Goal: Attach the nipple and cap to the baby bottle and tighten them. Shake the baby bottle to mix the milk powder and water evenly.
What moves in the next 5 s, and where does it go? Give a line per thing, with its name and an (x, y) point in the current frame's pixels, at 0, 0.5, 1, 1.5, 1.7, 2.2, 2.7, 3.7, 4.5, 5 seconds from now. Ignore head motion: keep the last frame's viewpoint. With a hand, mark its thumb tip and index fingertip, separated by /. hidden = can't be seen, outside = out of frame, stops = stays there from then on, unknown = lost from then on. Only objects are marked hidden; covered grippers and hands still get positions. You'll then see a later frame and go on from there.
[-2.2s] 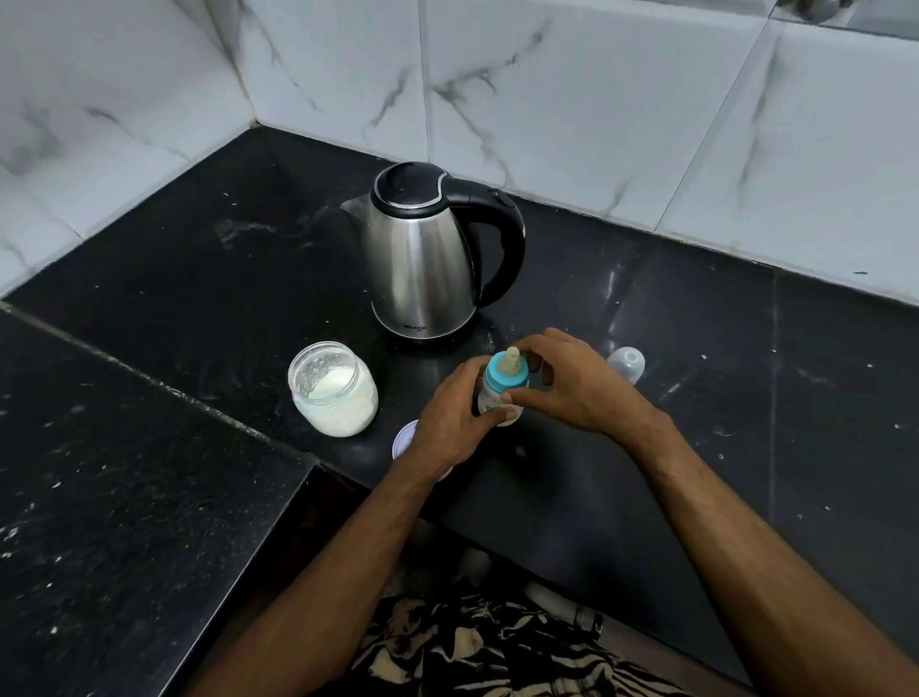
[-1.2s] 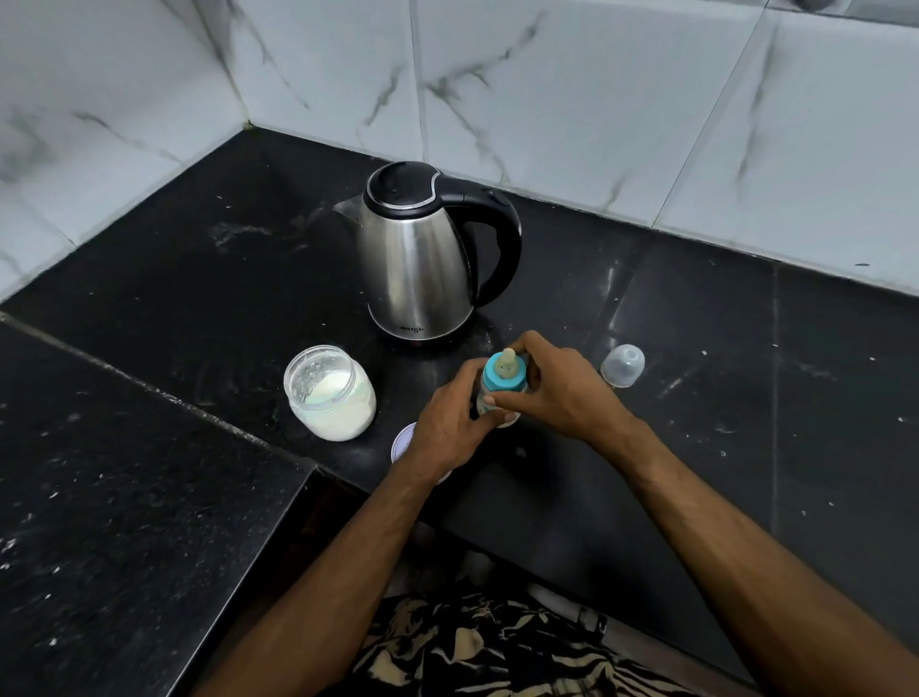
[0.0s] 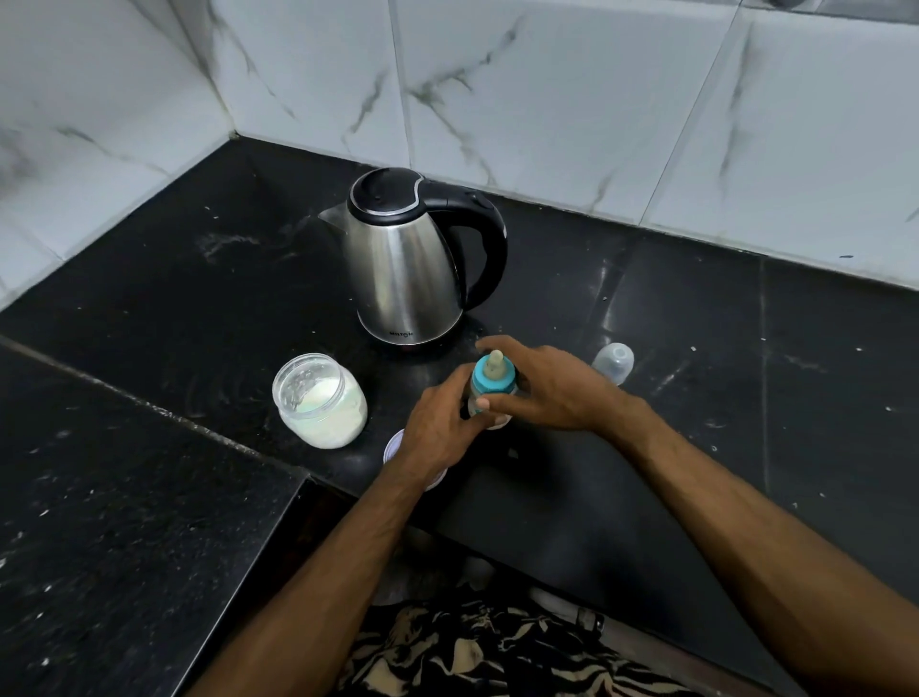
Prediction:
clear dome bottle cap: (613, 362) (613, 362) (613, 362) (613, 362) (613, 362) (608, 345) (492, 361) (487, 363) (507, 346) (503, 338)
left hand: (506, 412)/(492, 370) (506, 411)/(490, 369) (501, 411)/(488, 368) (505, 415)/(490, 367) (504, 418)/(488, 368) (508, 417)/(488, 367) (507, 414)/(490, 378) (479, 413)/(487, 368) (485, 421)/(473, 376) (432, 422)/(421, 402)
right hand: (478, 399)/(483, 351) (477, 397)/(481, 351) (480, 392)/(484, 353) (513, 360)/(523, 327) (575, 335)/(594, 313) (589, 351)/(621, 316) (476, 382)/(481, 329) (465, 399)/(492, 339) (478, 392)/(521, 311) (483, 378)/(514, 321)

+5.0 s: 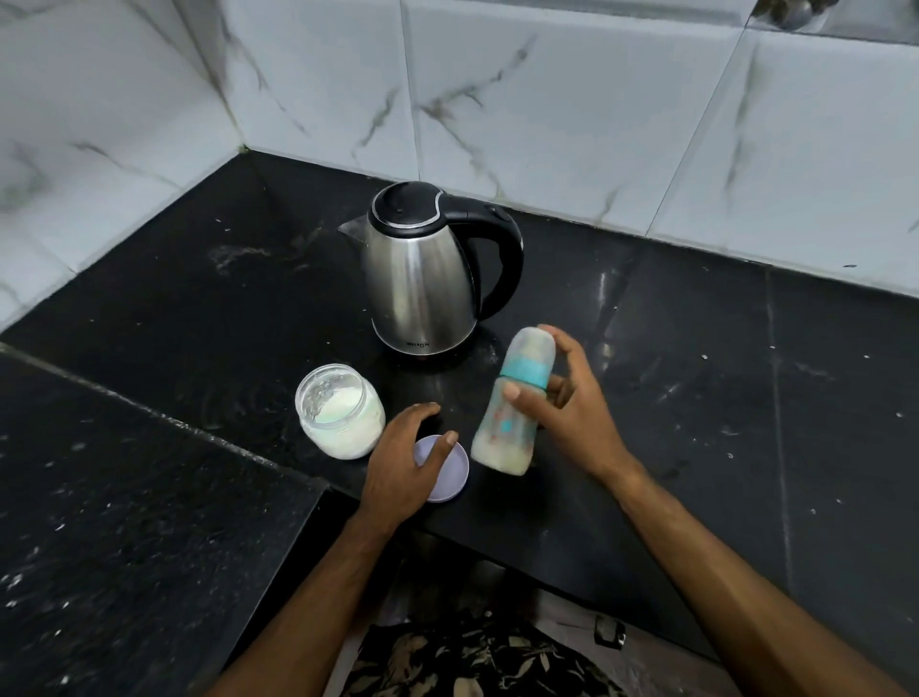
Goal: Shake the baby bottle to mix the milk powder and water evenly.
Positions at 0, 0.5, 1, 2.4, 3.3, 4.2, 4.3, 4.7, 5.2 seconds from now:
clear printed baby bottle: (510, 424) (540, 357) (497, 404) (511, 398) (512, 414) (544, 367) (498, 439) (489, 449) (512, 425)
bottle nipple with turquoise ring: (526, 369) (577, 314) (528, 346) (551, 351) (537, 359) (595, 329) (521, 381) (511, 390) (536, 372)
clear dome bottle cap: (531, 348) (588, 301) (534, 326) (564, 335) (547, 338) (614, 319) (532, 360) (521, 370) (546, 354)
left hand: (452, 431)/(438, 411) (433, 414)/(435, 407) (446, 428)/(435, 407) (440, 421)/(436, 408) (446, 425)/(436, 407) stops
right hand: (508, 388)/(536, 331) (556, 316)/(585, 299) (504, 361)/(536, 319) (529, 355)/(560, 327) (516, 377)/(548, 328) (567, 336)/(595, 314) (505, 397)/(535, 343) (491, 412)/(522, 354) (521, 383)/(548, 340)

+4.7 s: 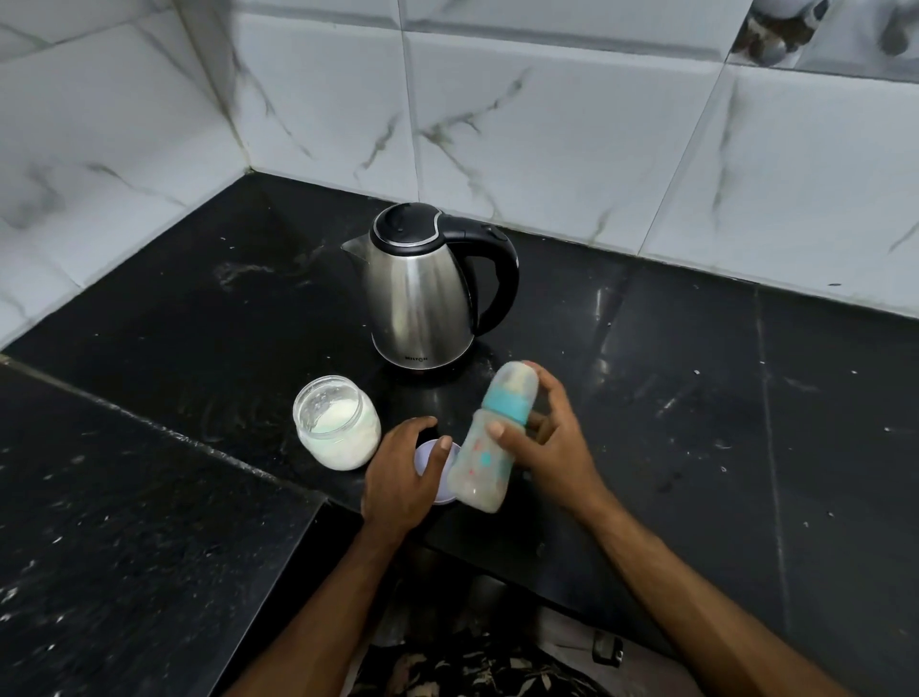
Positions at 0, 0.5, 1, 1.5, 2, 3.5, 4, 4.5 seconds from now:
clear printed baby bottle: (485, 460) (508, 436) (528, 386) (468, 453) (478, 426) (478, 423) (509, 386) (450, 454)
bottle nipple with turquoise ring: (507, 402) (532, 384) (573, 355) (494, 398) (503, 375) (511, 378) (558, 364) (480, 400)
clear dome bottle cap: (515, 381) (541, 365) (588, 346) (503, 378) (513, 356) (523, 362) (574, 357) (491, 381)
left hand: (443, 438)/(434, 422) (445, 438)/(434, 422) (448, 439)/(435, 421) (450, 450)/(434, 424) (450, 449)/(432, 423) (446, 447)/(432, 422) (448, 443)/(434, 422) (458, 457)/(441, 432)
right hand: (487, 423)/(518, 367) (516, 395)/(543, 354) (546, 359)/(573, 341) (475, 413)/(506, 366) (480, 390)/(515, 345) (489, 386)/(527, 355) (532, 361)/(559, 350) (462, 409)/(495, 369)

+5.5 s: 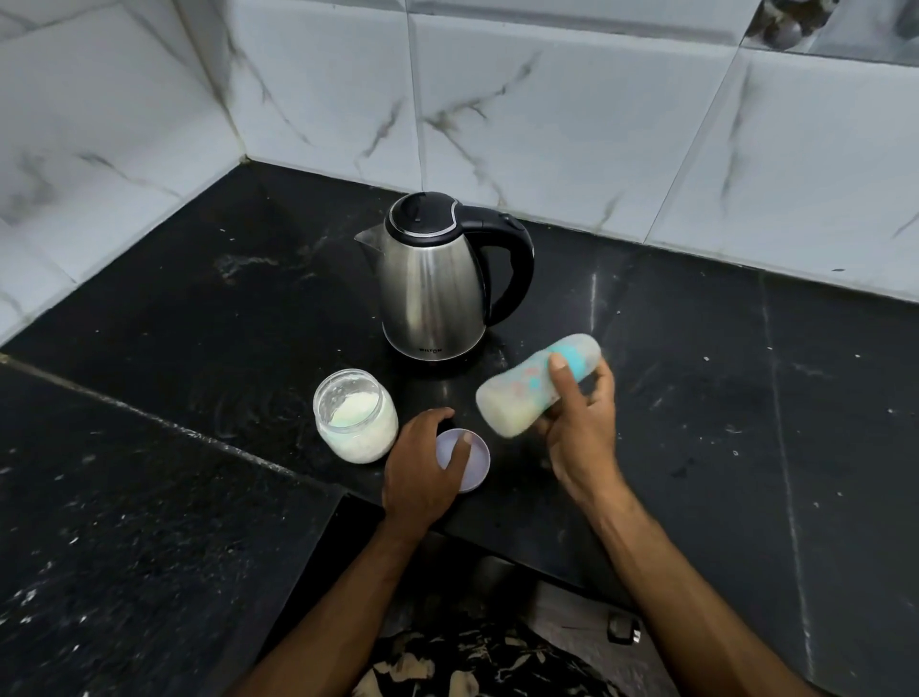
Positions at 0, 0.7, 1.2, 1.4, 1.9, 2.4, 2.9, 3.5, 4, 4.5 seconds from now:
clear printed baby bottle: (520, 397) (515, 403) (539, 389) (491, 439) (541, 389) (518, 399) (483, 442) (561, 383) (512, 414) (501, 438)
bottle nipple with turquoise ring: (569, 361) (556, 362) (589, 365) (521, 390) (588, 357) (567, 368) (517, 392) (614, 364) (558, 378) (532, 388)
clear dome bottle cap: (582, 351) (572, 349) (605, 360) (533, 370) (607, 347) (583, 358) (530, 374) (629, 359) (573, 368) (545, 369)
right hand: (547, 360)/(571, 346) (539, 365)/(570, 343) (565, 364)/(589, 356) (503, 404)/(534, 360) (571, 355)/(599, 344) (544, 369)/(571, 352) (496, 401)/(531, 364) (592, 359)/(611, 353) (541, 377)/(564, 359) (512, 400)/(544, 360)

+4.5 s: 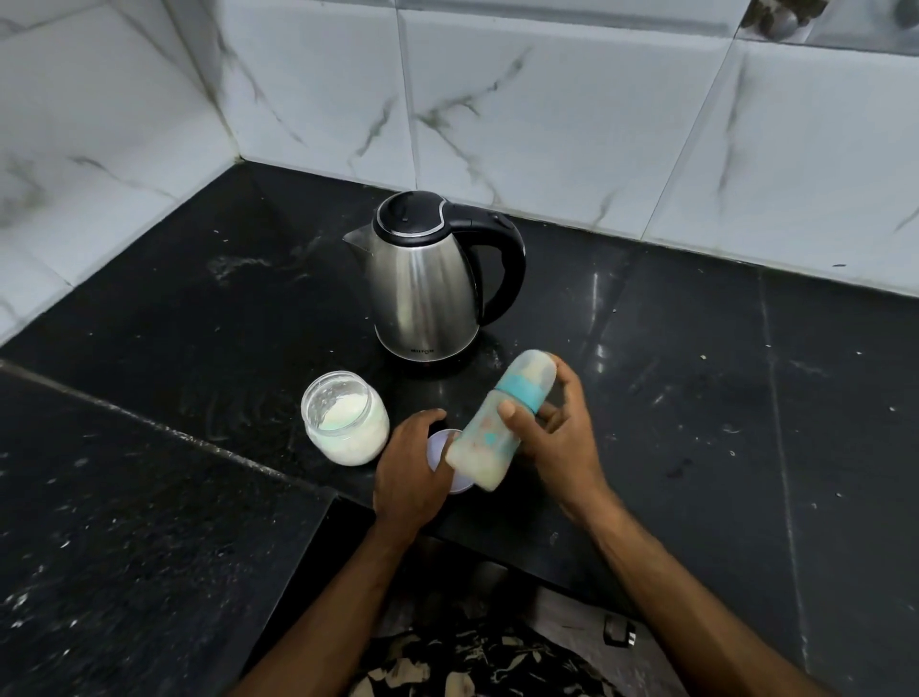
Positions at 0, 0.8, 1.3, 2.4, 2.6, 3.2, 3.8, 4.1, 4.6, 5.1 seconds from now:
clear printed baby bottle: (490, 440) (503, 414) (530, 381) (524, 383) (495, 412) (490, 428) (527, 379) (519, 380) (501, 405) (480, 447)
bottle nipple with turquoise ring: (521, 389) (540, 368) (579, 357) (572, 354) (530, 366) (528, 380) (578, 358) (567, 351) (547, 370) (507, 394)
clear dome bottle cap: (534, 369) (554, 354) (594, 351) (589, 347) (545, 349) (539, 367) (591, 353) (581, 343) (562, 361) (518, 374)
right hand: (500, 402)/(535, 361) (526, 374)/(553, 349) (556, 356)/(576, 348) (553, 352)/(574, 343) (517, 374)/(543, 344) (516, 382)/(535, 361) (557, 353)/(570, 350) (552, 347)/(566, 339) (531, 369)/(550, 357) (493, 410)/(519, 365)

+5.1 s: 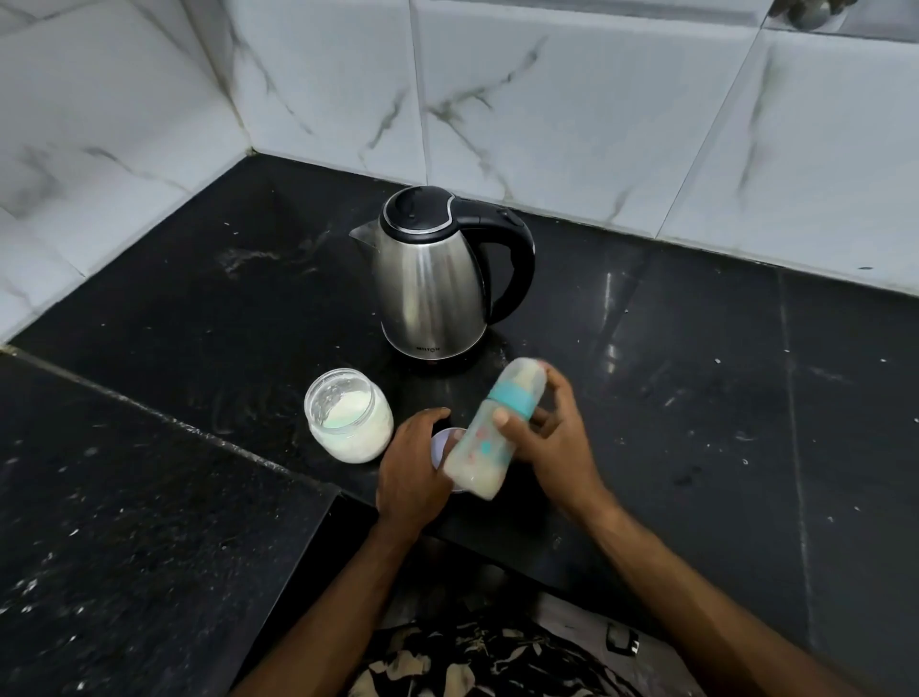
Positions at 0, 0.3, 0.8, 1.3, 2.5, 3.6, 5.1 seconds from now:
clear printed baby bottle: (484, 450) (487, 440) (488, 434) (526, 392) (493, 432) (488, 439) (502, 412)
bottle nipple with turquoise ring: (513, 397) (521, 390) (521, 388) (558, 351) (518, 380) (510, 384) (540, 365)
clear dome bottle cap: (524, 377) (534, 374) (534, 371) (571, 329) (529, 360) (519, 362) (552, 352)
right hand: (498, 413)/(525, 366) (504, 396)/(534, 365) (499, 401)/(532, 362) (527, 379)/(578, 315) (500, 394)/(528, 351) (493, 399)/(518, 351) (528, 369)/(549, 342)

